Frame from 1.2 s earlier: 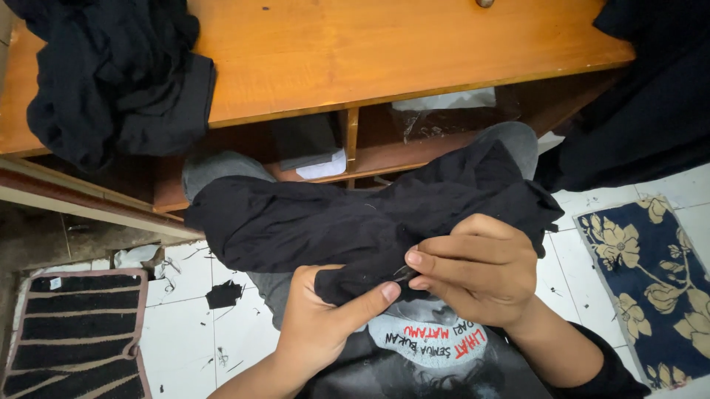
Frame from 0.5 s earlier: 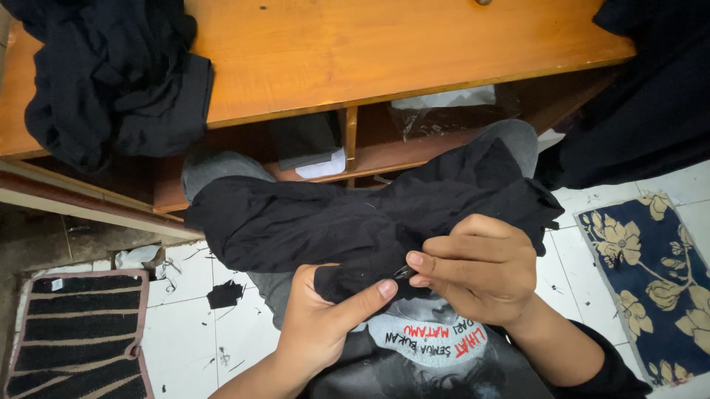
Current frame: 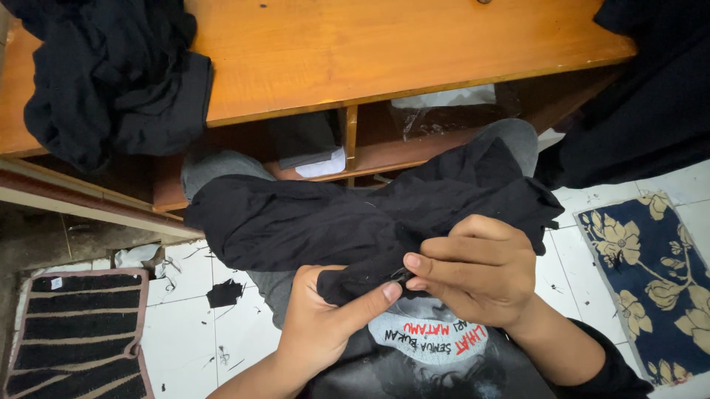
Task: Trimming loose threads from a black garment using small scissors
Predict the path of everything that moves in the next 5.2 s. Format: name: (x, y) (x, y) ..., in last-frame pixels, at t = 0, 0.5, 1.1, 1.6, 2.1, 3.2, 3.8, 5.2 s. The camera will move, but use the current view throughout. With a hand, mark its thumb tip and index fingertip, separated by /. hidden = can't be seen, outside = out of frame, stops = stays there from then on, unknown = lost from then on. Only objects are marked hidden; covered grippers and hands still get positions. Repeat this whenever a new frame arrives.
left hand: (398, 286)/(360, 314) (398, 285)/(376, 310) (361, 257)/(322, 298) (366, 262)/(317, 298) (376, 267)/(333, 298) (374, 264)/(332, 301) (378, 266)/(342, 303) (385, 272)/(339, 306)

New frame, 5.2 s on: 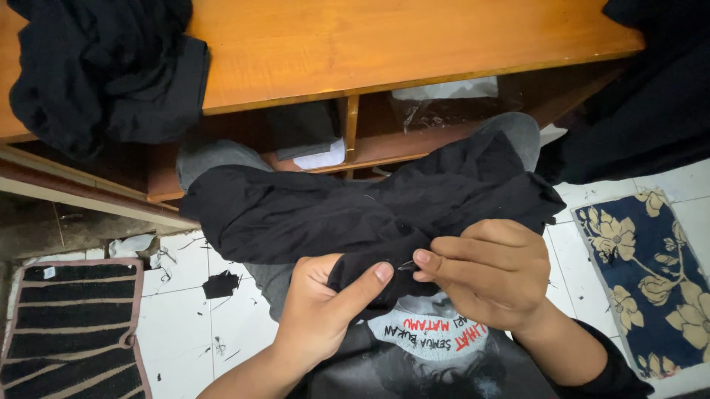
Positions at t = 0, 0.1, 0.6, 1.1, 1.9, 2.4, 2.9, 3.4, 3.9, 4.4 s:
black garment: (366, 222) (366, 222) (365, 223) (366, 224) (372, 228) (361, 229) (360, 224) (340, 230) (334, 239) (355, 231)
small metal thread snips: (413, 266) (413, 266) (413, 268) (442, 292) (479, 284) (449, 313) (486, 253) (453, 260) (420, 288) (414, 283)
left hand: (388, 267)/(340, 302) (388, 267)/(341, 303) (383, 266)/(330, 303) (380, 264)/(330, 303) (387, 264)/(342, 300) (410, 273)/(401, 280) (411, 273)/(396, 236) (396, 273)/(398, 274) (361, 267)/(367, 272) (379, 276)/(385, 276)
right hand: (414, 264)/(421, 254) (415, 266)/(420, 255) (415, 266)/(422, 256) (398, 272)/(407, 249) (438, 262)/(438, 262) (423, 280)/(424, 275) (451, 244)/(444, 241) (409, 253)/(412, 240) (414, 295)/(407, 265) (418, 292)/(409, 269)

